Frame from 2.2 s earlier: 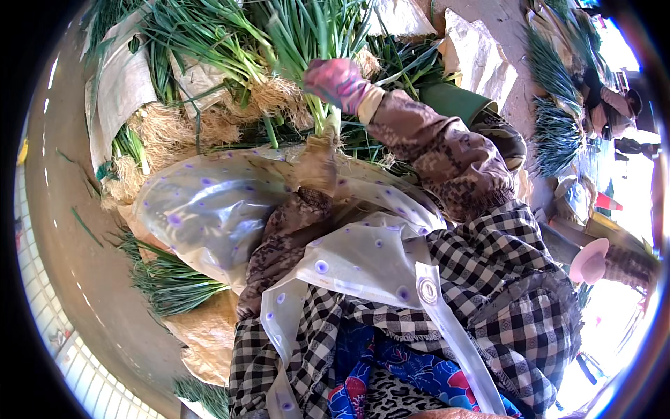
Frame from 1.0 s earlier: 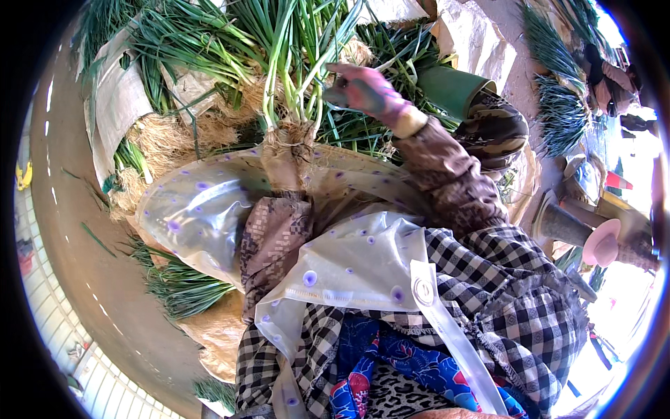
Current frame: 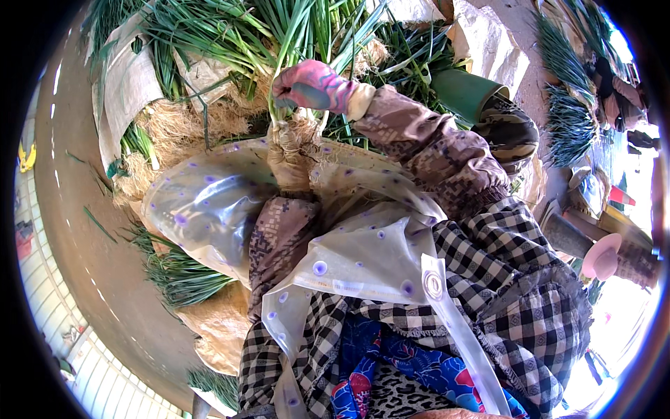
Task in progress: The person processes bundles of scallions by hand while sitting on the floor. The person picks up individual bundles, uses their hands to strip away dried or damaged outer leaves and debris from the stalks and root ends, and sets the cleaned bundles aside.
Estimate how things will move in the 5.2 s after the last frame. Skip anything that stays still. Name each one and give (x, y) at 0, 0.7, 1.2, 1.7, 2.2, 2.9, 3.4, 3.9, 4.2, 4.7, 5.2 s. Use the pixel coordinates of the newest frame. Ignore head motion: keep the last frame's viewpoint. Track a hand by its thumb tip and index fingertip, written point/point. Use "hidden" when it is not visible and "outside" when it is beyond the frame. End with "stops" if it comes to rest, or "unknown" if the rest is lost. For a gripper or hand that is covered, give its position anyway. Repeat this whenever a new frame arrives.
bunch of scallions: (304, 50) (304, 57) (161, 7) (251, 43) (274, 86) (213, 75) (211, 95) (205, 88) (206, 69) (219, 55) (217, 58)
left hand: (284, 133)/(279, 121) (266, 131)/(276, 125) (132, 114)/(131, 94) (226, 147)/(222, 125) (297, 170)/(301, 161) (266, 129)/(273, 128) (230, 116)/(241, 88) (240, 101)/(242, 82) (237, 63)/(243, 69) (255, 50)/(263, 55) (252, 55)/(260, 58)
right hand: (278, 102)/(280, 93) (334, 94)/(336, 80) (361, 141)/(362, 140) (292, 116)/(275, 124) (294, 124)/(266, 135) (278, 144)/(278, 118) (302, 163)/(275, 156) (315, 134)/(300, 94) (352, 159)/(353, 144) (322, 100)/(311, 80) (404, 139)/(392, 115)

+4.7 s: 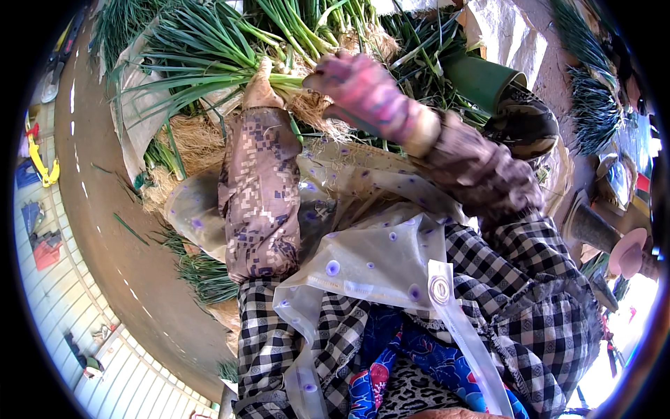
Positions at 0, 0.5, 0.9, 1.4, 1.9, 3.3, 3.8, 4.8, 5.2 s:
bunch of scallions: (230, 65) (228, 69) (243, 88) (268, 103) (277, 111) (269, 130) (258, 122) (134, 195) (151, 193)
left hand: (265, 57)/(274, 60) (262, 62)/(271, 64) (292, 106)/(292, 97) (333, 165)/(334, 144) (326, 166)/(331, 151) (313, 182)/(326, 170) (310, 175)/(320, 182) (138, 268)/(140, 253) (150, 274)/(154, 255)
right hand: (333, 103)/(319, 84) (416, 139)/(402, 114) (342, 145)/(336, 140) (301, 120)/(291, 105) (429, 47)/(435, 26) (294, 132)/(288, 129) (383, 54)/(372, 62) outside (204, 101)/(206, 97)

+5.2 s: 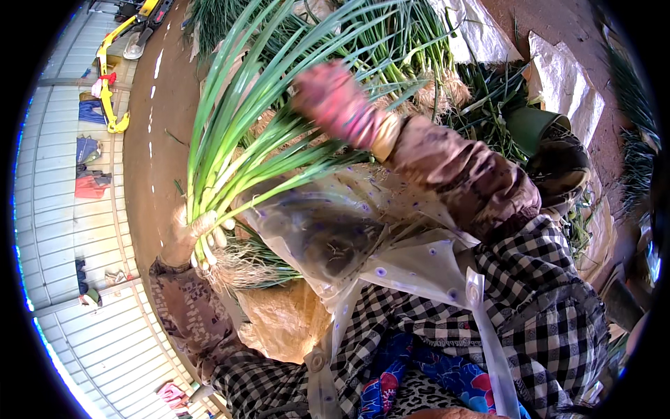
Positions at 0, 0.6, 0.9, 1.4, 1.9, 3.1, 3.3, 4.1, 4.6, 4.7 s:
bunch of scallions: (239, 152) (252, 153) (246, 165) (300, 194) (221, 167) (255, 276) (238, 279) (263, 252) stops
left hand: (211, 213)/(220, 202) (220, 218)/(228, 206) (210, 228)/(214, 214) (201, 220)/(223, 182) (143, 231)/(127, 210) (291, 289)/(284, 287) (299, 266)/(300, 259) (298, 275)/(289, 275) (252, 269)/(262, 270) (261, 253)/(270, 260)
right hand: (303, 98)/(305, 96) (324, 115)/(322, 117) (480, 77)/(482, 79) (363, 123)/(350, 34) (407, 109)/(405, 108) (440, 96)/(441, 96) (441, 97)/(443, 97) (432, 95)/(433, 95) (448, 103)/(450, 103) (450, 103)/(453, 104)

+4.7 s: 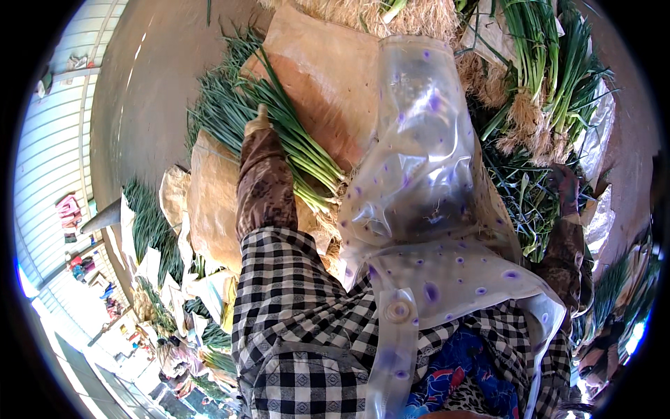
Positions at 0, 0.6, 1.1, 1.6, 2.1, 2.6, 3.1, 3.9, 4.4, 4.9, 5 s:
small bunch of scallions: hidden hidden (572, 104) (559, 79) (577, 75) (541, 83) (515, 74) (532, 99) (552, 115) (564, 90) (560, 77)
left hand: (263, 110)/(266, 123) (436, 47)/(442, 62) (527, 278)/(518, 281) (522, 160)/(523, 141) (530, 85)/(524, 93) (522, 117)/(518, 117) (495, 119)/(493, 103) (504, 122)/(508, 132) (538, 132)/(532, 157) (558, 130)/(554, 117) (553, 110)/(554, 105)
right hand: (555, 166)/(553, 166) (574, 157)/(571, 156) (588, 141)/(582, 136) (541, 143)/(545, 138) (569, 120)/(567, 112) (533, 141)/(540, 124) (515, 167)/(515, 161) (516, 210)/(516, 206) (580, 265)/(577, 258) (565, 270)/(566, 256) (576, 269)/(577, 259)

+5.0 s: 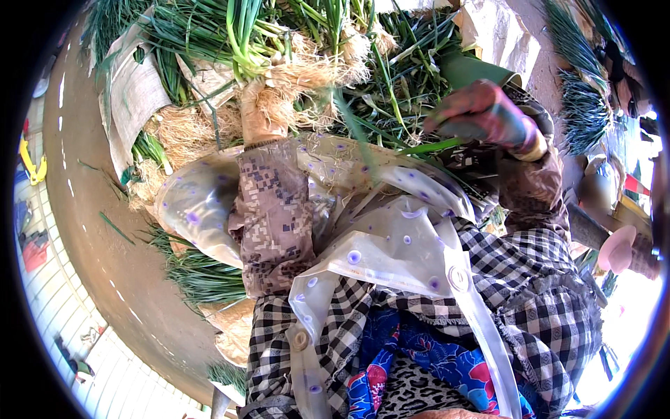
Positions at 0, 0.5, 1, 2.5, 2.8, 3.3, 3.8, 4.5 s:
small bunch of scallions: (244, 40) (258, 37) (273, 40) (318, 57) (337, 59) (335, 54) (335, 62) (319, 57)
left hand: (261, 76)/(266, 63) (275, 73)/(282, 69) (284, 87)/(289, 87) (330, 128)/(311, 109) (343, 133)/(340, 117) (346, 133)/(325, 123) (337, 125)/(339, 120) (326, 118)/(323, 118)
right hand: (449, 134)/(438, 124) (386, 100)/(365, 75) (391, 109)/(381, 96) (324, 72)/(325, 70) (347, 78)/(342, 73) (328, 64)/(341, 41) (365, 64)/(368, 64) (349, 83)/(358, 88)

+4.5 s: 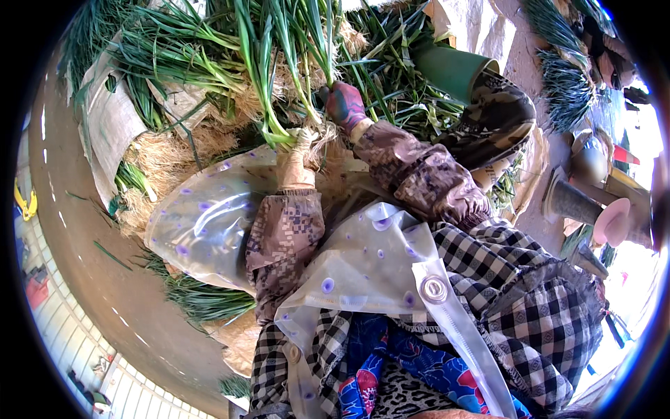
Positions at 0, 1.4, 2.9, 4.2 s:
small bunch of scallions: (288, 68) (274, 74) (255, 81) (266, 76)
left hand: (300, 130)/(298, 130) (273, 122)/(271, 115) (278, 151)/(269, 136) (297, 143)/(293, 136)
right hand: (321, 90)/(331, 94) (286, 116)/(283, 118) (281, 67)/(275, 74) (283, 91)/(300, 56)

